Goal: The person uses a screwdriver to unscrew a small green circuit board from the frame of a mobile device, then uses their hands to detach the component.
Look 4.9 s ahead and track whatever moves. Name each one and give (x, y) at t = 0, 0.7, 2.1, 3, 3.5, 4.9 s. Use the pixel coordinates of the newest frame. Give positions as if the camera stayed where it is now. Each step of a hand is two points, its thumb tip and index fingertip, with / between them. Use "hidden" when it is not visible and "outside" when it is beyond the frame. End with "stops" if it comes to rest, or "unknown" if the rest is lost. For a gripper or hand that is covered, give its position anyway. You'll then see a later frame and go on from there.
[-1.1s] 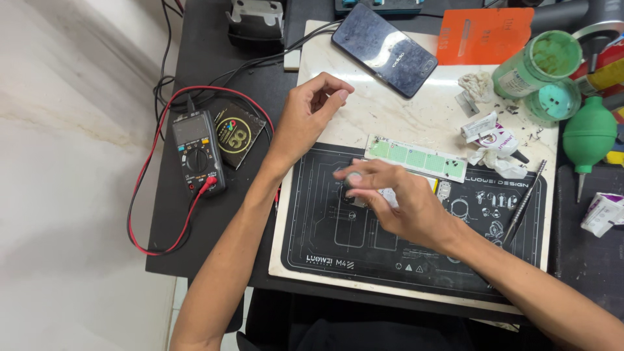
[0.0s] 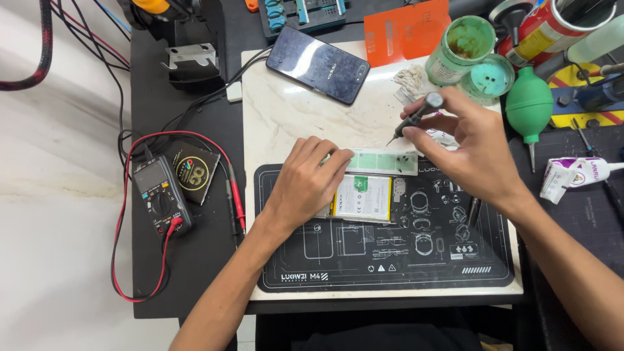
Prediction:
black and silver precision screwdriver: (413, 118) (394, 137) (326, 189) (329, 184) (327, 188) (380, 149)
left hand: (344, 167)/(347, 154) (355, 172)/(354, 168) (265, 119)/(308, 120) (269, 121)/(311, 126) (270, 120)/(312, 127) (278, 121)/(315, 130)
right hand: (407, 134)/(408, 107) (394, 153)/(396, 127) (333, 198)/(346, 173) (335, 188)/(341, 171) (330, 195)/(334, 180) (376, 147)/(375, 126)

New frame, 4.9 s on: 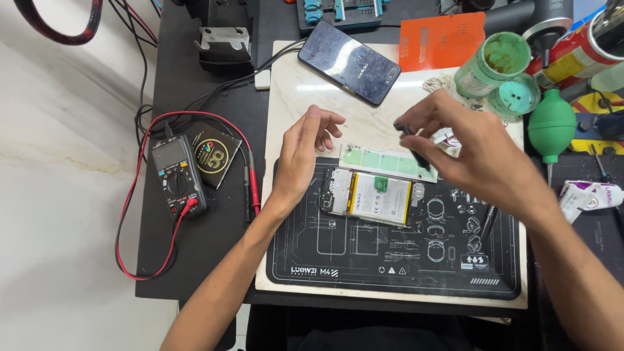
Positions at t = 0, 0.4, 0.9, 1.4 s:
black and silver precision screwdriver: (415, 149) (423, 130) (421, 136) (432, 149)
right hand: (407, 148)/(410, 126) (419, 139)/(417, 125) (416, 151)/(414, 126) (386, 236)/(381, 172)

